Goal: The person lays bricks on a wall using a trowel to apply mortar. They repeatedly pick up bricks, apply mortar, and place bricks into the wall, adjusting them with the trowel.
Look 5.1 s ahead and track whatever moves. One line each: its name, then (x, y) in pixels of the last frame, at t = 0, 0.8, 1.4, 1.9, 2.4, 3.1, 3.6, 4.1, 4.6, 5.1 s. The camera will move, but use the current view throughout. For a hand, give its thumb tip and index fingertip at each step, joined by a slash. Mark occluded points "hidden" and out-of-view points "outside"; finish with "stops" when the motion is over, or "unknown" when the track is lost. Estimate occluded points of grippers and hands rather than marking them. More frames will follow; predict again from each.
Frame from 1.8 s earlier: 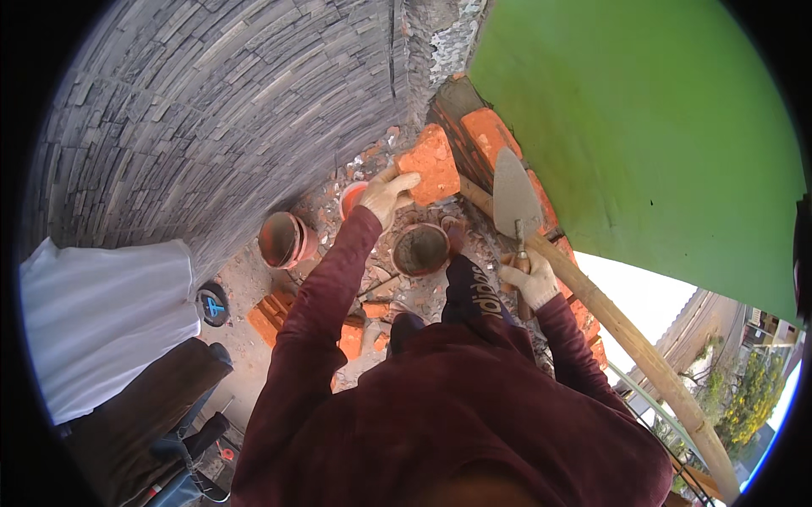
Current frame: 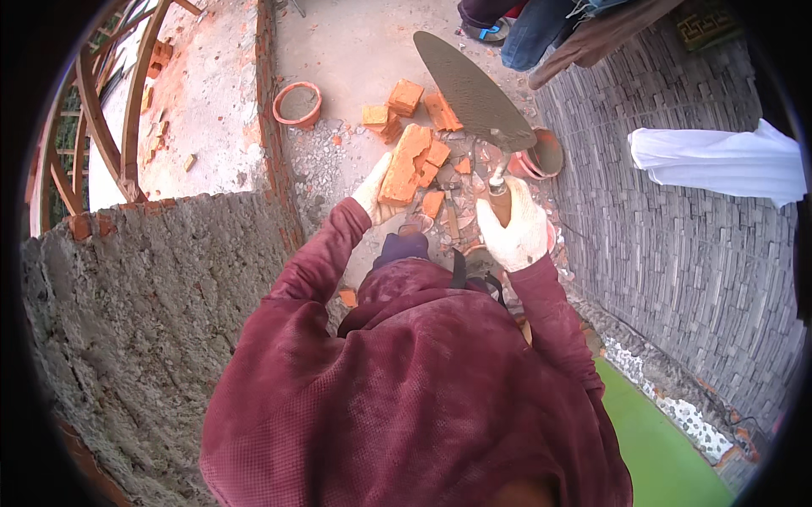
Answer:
steel trowel with wooden handle: (485, 112) (493, 246) (458, 240) (467, 235) (560, 241) (598, 353) (552, 383) (525, 387) (526, 379) (548, 384)
chipped orange brick piece: (405, 165) (371, 164) (307, 151) (307, 151) (307, 151) hidden hidden hidden hidden hidden
square orange half brick: (388, 129) (388, 129) (386, 115) (414, 121) (486, 232) (531, 308) (586, 319) (582, 336) stops
left hand: (386, 155)/(410, 165) (370, 151)/(360, 157) (390, 109)/(374, 86) (419, 103)/(413, 102) (499, 189)/(509, 227) (548, 308)/(547, 306) (599, 321)/(593, 315) (589, 340)/(584, 329) stops
right hand: (482, 204)/(500, 180) (484, 284)/(490, 284) (445, 270)/(453, 275) (437, 256)/(442, 260) (483, 259)/(519, 250) (561, 360)/(561, 353) (525, 383)/(521, 380) (511, 389)/(505, 387) (512, 386)/(505, 385) (534, 387)/(529, 386)

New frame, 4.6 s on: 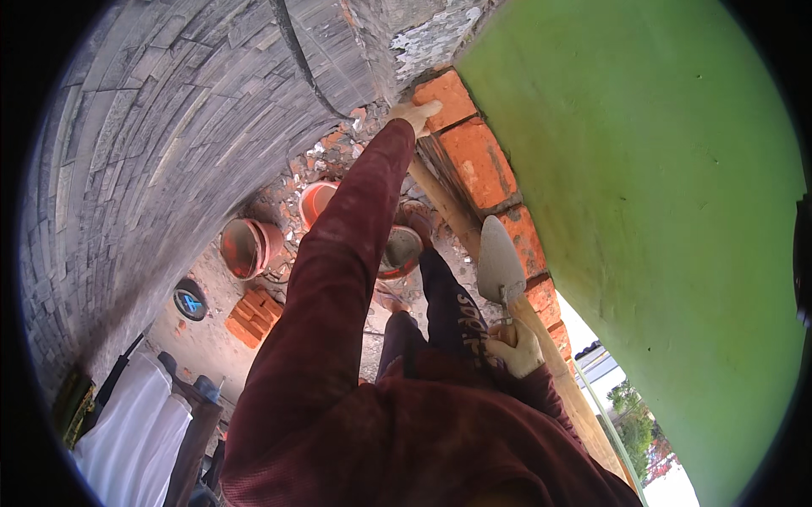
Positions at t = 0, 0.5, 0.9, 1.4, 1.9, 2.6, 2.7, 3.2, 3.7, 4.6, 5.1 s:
steel trowel with wooden handle: (501, 273) (513, 232) (501, 141) (583, 96) (521, 68) (523, 37) (524, 43) (525, 46) (521, 55) (458, 117) (402, 124)
left hand: (439, 102)/(429, 103) (436, 100)/(426, 105) (439, 102)/(425, 109) (440, 100)/(429, 111) (439, 99)/(431, 106) (442, 101)/(433, 108) (437, 101)/(428, 106) (439, 109)/(428, 107) (439, 137)/(431, 116) (412, 207)/(410, 193) (401, 350)/(392, 336)
right hand: (490, 345)/(496, 336) (499, 310)/(504, 298) (499, 208)/(513, 183) (489, 100)/(496, 85) (464, 84)/(471, 77) (459, 68)/(464, 59) (457, 66)/(463, 58) (457, 77)/(463, 68) (464, 80)/(469, 70) (444, 188)/(455, 188) (405, 157)/(408, 160)

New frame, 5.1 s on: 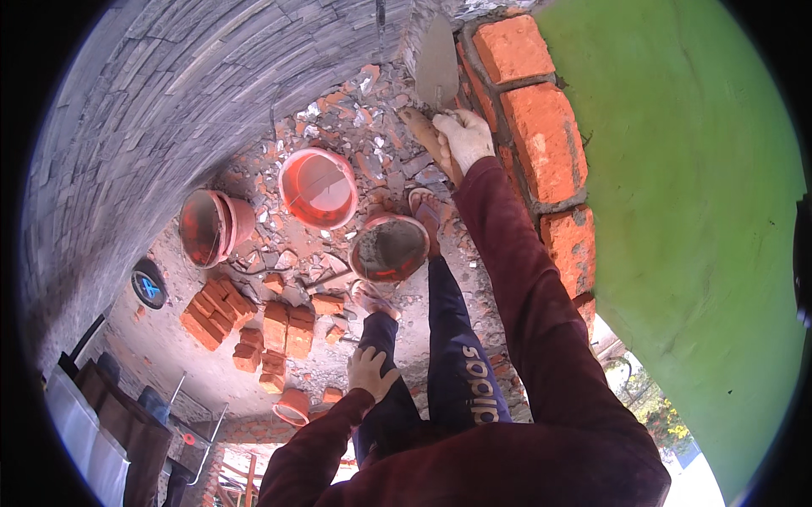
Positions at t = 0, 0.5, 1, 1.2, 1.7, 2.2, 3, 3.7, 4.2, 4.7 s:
steel trowel with wooden handle: (438, 76) (466, 140) (462, 96) (447, 175) (411, 231) (407, 243) (405, 220) (460, 107) (444, 105) (452, 83)
left hand: (394, 373)/(382, 354) (389, 368)/(379, 352) (400, 366)/(390, 356) (399, 364)/(387, 356) (388, 375)/(380, 371) (406, 385)/(395, 376) (401, 374)/(392, 367) (413, 363)/(403, 359) stops
right hand: (436, 120)/(437, 125) (467, 195)/(478, 188) (485, 126)/(480, 132) (473, 226)/(479, 220) (432, 249)/(436, 241) (422, 266)/(426, 259) (433, 272)/(434, 245) (461, 173)/(473, 170) (439, 144)/(456, 128) (437, 128)/(452, 111)

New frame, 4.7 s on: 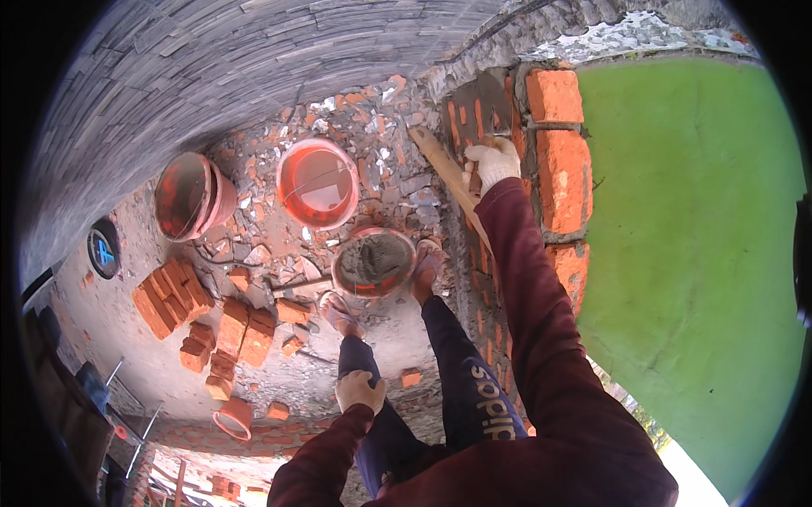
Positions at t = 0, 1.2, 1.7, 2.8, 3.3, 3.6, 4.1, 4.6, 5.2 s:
steel trowel with wooden handle: (492, 112) (503, 115) (494, 122) (526, 107) (533, 133) (421, 259) (383, 267) (386, 266) (399, 258)
left hand: (383, 382)/(371, 379) (384, 381)/(373, 379) (384, 380)/(373, 379) (384, 384)/(374, 383) (382, 388)/(372, 386) (377, 392)/(368, 389) (366, 404)/(358, 394) (361, 417)/(354, 406) (376, 314)/(349, 296)
right hand: (469, 149)/(483, 137) (483, 153)/(489, 144) (474, 165)/(481, 160) (500, 142)/(503, 141) (498, 187)/(502, 181) (439, 288)/(448, 281) (400, 292)/(402, 287) (402, 294)/(406, 286) (435, 275)/(432, 264)

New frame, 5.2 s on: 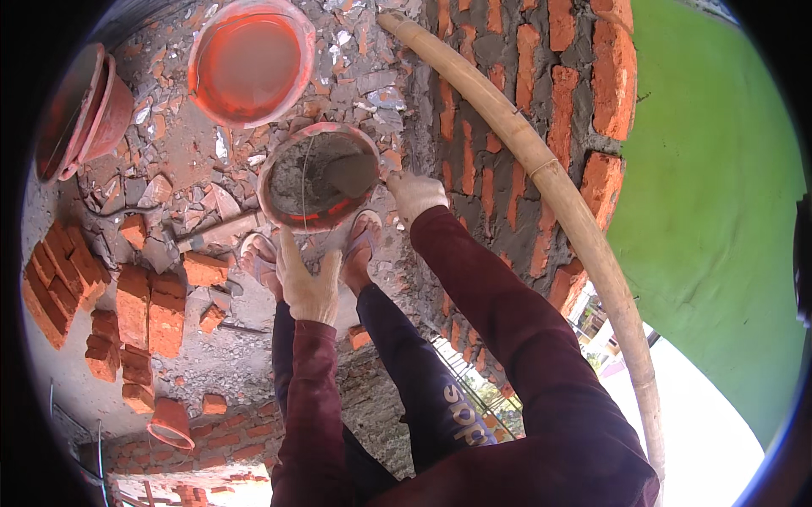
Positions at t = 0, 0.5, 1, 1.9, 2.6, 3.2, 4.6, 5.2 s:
steel trowel with wooden handle: (353, 175) (340, 202) (336, 208) (432, 192) (537, 119) (522, 109) (585, 106) (605, 88)
left hand: (330, 255)/(288, 230) (282, 215)/(289, 211) (259, 215)/(266, 208) (263, 381)/(252, 361) (272, 374)/(254, 342) (339, 392)/(321, 373) (363, 396)/(334, 376) (336, 375)/(316, 366)
right hand: (405, 197)/(399, 183) (390, 216)/(389, 209) (373, 225)/(375, 220) (411, 250)/(430, 236) (503, 140)/(507, 151) (491, 150)/(499, 157) (568, 159)/(560, 161) (582, 133)/(576, 140)

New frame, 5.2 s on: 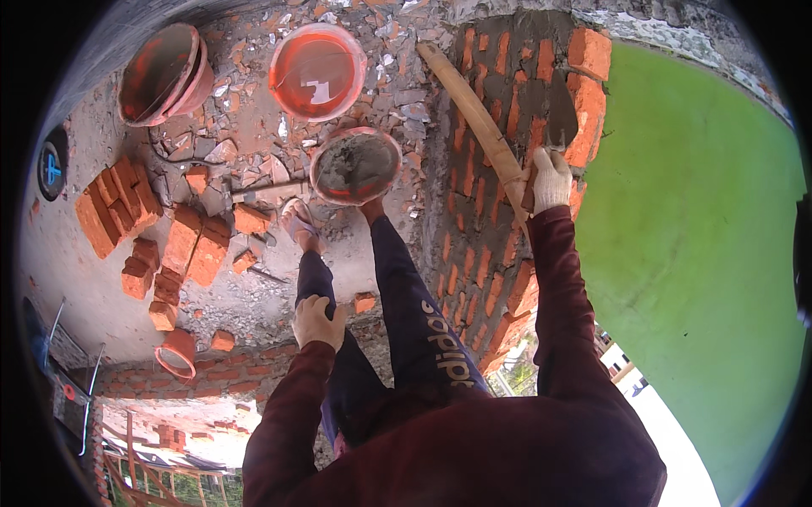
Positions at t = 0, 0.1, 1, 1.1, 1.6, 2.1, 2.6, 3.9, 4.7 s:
steel trowel with wooden handle: (561, 119) (582, 137) (347, 180) (343, 179) (370, 192) (470, 117) (531, 104) (367, 164) (369, 170)
left hand: (340, 307)/(325, 300) (334, 311)/(321, 303) (340, 260)/(321, 246) (346, 264)/(330, 252) (323, 253)/(312, 246) (334, 227)/(330, 219) (338, 220)/(336, 213) (331, 229)/(325, 227) (305, 171)/(281, 164)
right hand: (537, 152)/(534, 157) (537, 176)/(534, 179) (378, 199)/(379, 186) (372, 201)/(373, 189) (385, 212)/(386, 198) (429, 151)/(438, 147) (521, 127)/(512, 126) (374, 201)/(384, 195) (391, 202)/(397, 194)

